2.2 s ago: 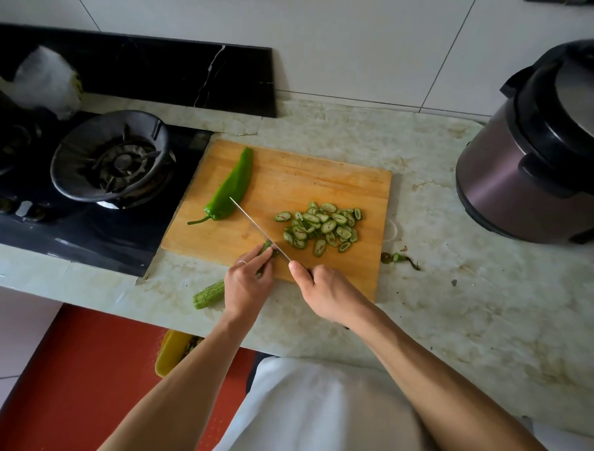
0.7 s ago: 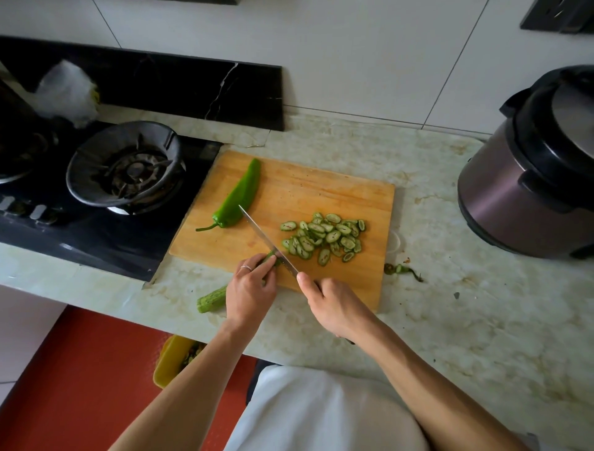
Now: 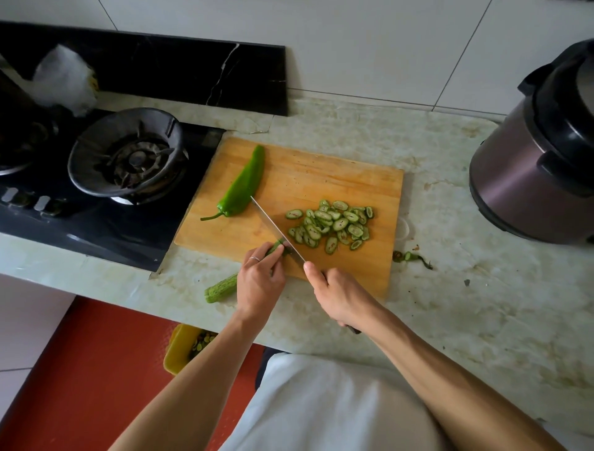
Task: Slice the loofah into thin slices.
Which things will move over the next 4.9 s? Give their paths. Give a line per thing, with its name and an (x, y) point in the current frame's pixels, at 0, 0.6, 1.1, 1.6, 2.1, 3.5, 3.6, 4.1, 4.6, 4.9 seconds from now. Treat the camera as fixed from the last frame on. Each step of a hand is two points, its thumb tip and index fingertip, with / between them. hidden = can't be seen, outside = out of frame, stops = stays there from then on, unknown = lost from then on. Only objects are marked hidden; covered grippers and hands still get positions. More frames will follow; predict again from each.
cleaver with black handle: (288, 242) (292, 239) (281, 241) (281, 238) (288, 242) (285, 247) (284, 245) (298, 236) (321, 245) (327, 242)
left hand: (276, 262)/(280, 248) (278, 261)/(279, 248) (277, 262)/(279, 248) (275, 260)/(277, 247) (275, 258)/(276, 246) (273, 260)/(277, 247) (274, 260)/(277, 247) (277, 255)/(275, 245) (300, 240)/(308, 233) (285, 218)/(297, 205)
right hand: (307, 261)/(324, 298) (312, 254)/(324, 293) (308, 263)/(317, 290) (302, 258)/(318, 293) (310, 260)/(325, 299) (306, 269)/(323, 297) (306, 267)/(320, 297) (321, 257)/(337, 290) (325, 271)/(352, 261) (340, 265)/(360, 272)

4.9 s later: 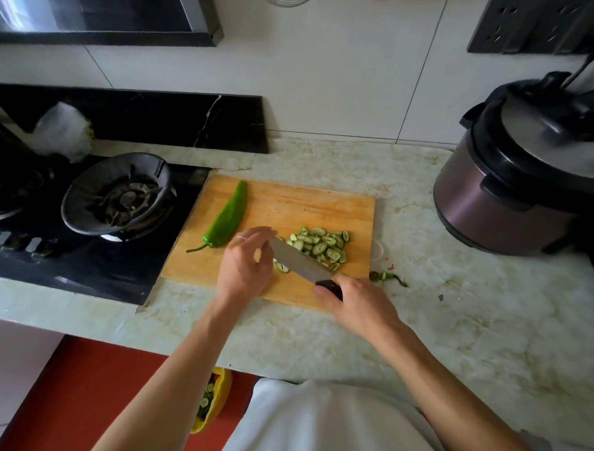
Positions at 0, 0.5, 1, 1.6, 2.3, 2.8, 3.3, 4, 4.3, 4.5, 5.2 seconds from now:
cleaver with black handle: (303, 265) (286, 265) (298, 243) (283, 244) (273, 247) (279, 241) (277, 243) (280, 246) (275, 247) stops
peeled green loofah: (229, 302) (230, 300) (241, 268) stops
left hand: (262, 244)/(273, 232) (257, 288)/(249, 267) (258, 263)/(256, 248) (271, 266)/(275, 255) (273, 261)/(275, 257) (273, 263)/(274, 257) (273, 260)/(275, 254) (273, 267)/(274, 257) stops
right hand: (314, 286)/(336, 292) (307, 281)/(322, 313) (321, 241)/(327, 272) (299, 267)/(313, 296) (290, 268)/(292, 291) (292, 263)/(297, 286) (292, 259)/(292, 289) (295, 260)/(301, 297) (289, 265)/(296, 301) (287, 266)/(287, 293) (283, 265)/(283, 296)

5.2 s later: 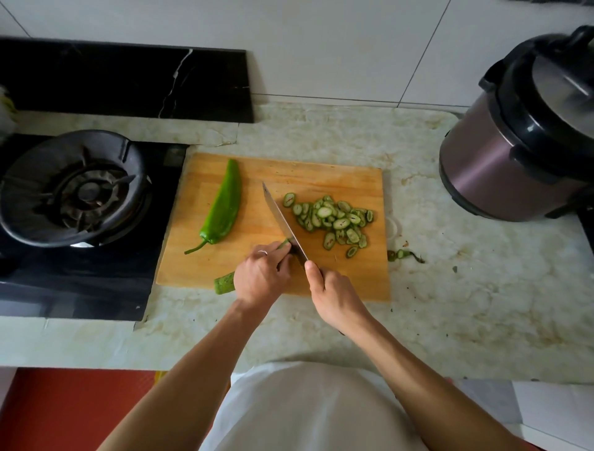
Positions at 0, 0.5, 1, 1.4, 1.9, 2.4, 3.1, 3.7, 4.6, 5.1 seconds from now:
right hand: (308, 260)/(310, 292) (317, 261)/(320, 295) (311, 263)/(320, 298) (307, 266)/(310, 294) (320, 259)/(325, 295) (314, 266)/(321, 303) (306, 261)/(315, 298) (312, 264)/(319, 300) (304, 258)/(311, 296) (301, 256)/(304, 290)

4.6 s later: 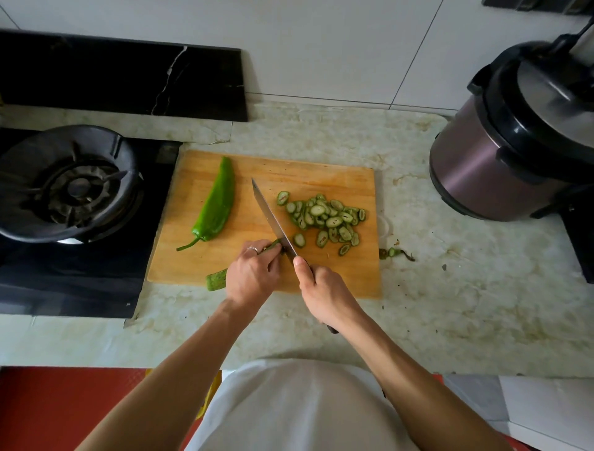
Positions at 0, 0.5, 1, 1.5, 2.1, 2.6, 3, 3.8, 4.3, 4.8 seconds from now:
right hand: (297, 255)/(304, 292) (294, 252)/(297, 287) (304, 260)/(314, 298) (298, 256)/(305, 294) (293, 252)/(297, 287) (305, 263)/(314, 298) (303, 265)/(314, 301) (301, 263)/(311, 298) (297, 260)/(306, 293) (296, 260)/(303, 296)

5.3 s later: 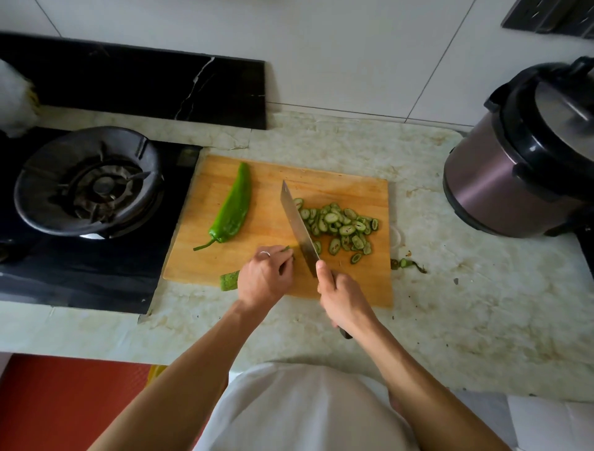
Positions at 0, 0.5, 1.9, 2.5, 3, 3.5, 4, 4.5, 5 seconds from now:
cleaver with black handle: (304, 240) (297, 244) (302, 244) (295, 245) (288, 236) (303, 245) (296, 247) (287, 237) (305, 242)
right hand: (318, 259)/(318, 292) (314, 268)/(320, 303) (319, 265)/(324, 302) (311, 268)/(321, 304) (304, 258)/(305, 294) (321, 267)/(326, 305) (313, 270)/(324, 306) (305, 258)/(312, 288) (320, 263)/(321, 296)

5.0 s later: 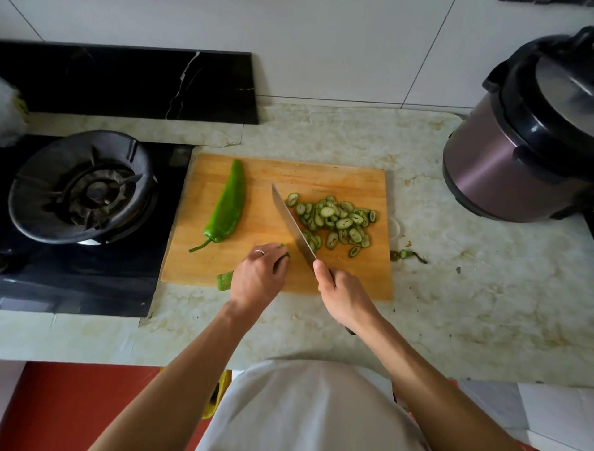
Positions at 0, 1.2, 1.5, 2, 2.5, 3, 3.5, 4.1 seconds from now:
cleaver with black handle: (300, 239) (287, 246) (287, 241) (283, 238) (288, 243) (287, 243) (280, 235) (287, 244)
right hand: (316, 260)/(319, 293) (307, 269)/(314, 297) (305, 261)/(315, 296) (300, 260)/(309, 295) (306, 265)/(317, 300) (304, 264)/(317, 301) (297, 262)/(299, 290) (306, 266)/(316, 300)

